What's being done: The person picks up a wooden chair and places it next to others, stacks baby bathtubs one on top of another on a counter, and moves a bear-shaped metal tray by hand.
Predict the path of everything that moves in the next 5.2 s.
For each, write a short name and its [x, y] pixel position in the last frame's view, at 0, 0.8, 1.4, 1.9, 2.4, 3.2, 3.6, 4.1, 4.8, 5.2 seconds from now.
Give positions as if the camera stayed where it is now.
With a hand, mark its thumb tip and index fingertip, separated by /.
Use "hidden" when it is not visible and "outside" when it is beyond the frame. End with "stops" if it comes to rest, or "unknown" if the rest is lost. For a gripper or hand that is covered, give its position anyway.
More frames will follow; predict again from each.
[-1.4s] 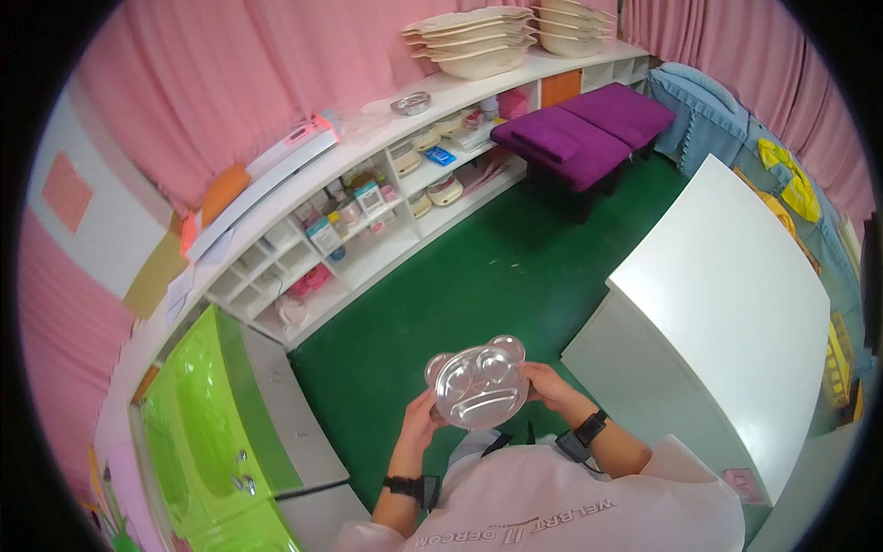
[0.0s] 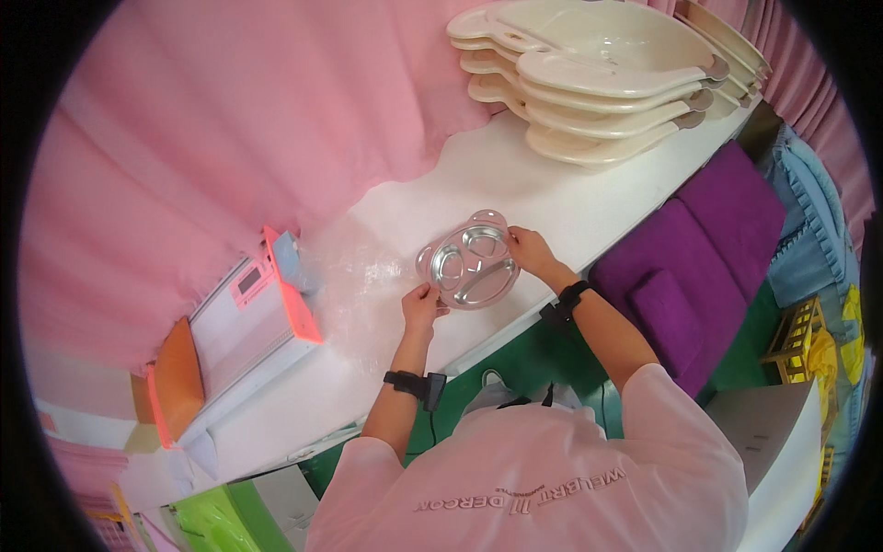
left hand: [435, 284]/[440, 287] [423, 293]/[418, 292] [441, 263]/[442, 258] [613, 425]/[616, 423] outside outside unknown
right hand: [506, 237]/[508, 242] [488, 252]/[488, 247] [617, 342]/[608, 333] [601, 547]/[606, 536] outside outside unknown

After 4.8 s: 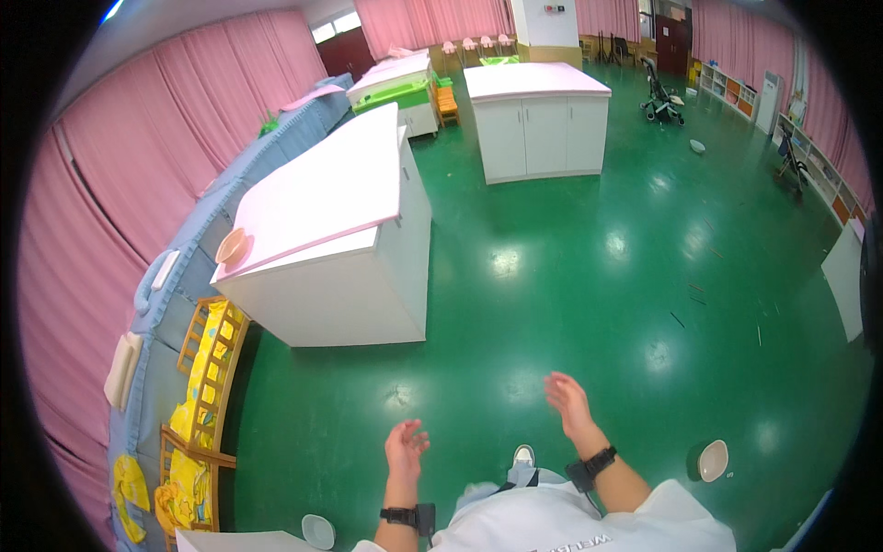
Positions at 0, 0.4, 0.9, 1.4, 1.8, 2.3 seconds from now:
left hand: [403, 424]/[409, 422] [415, 296]/[418, 296] [435, 175]/[438, 177] [427, 132]/[429, 133] [420, 116]/[423, 117] [394, 105]/[396, 106]
right hand: [561, 382]/[552, 376] [529, 255]/[522, 255] [518, 160]/[514, 162] [477, 112]/[473, 115] [451, 104]/[448, 106] [418, 102]/[416, 105]

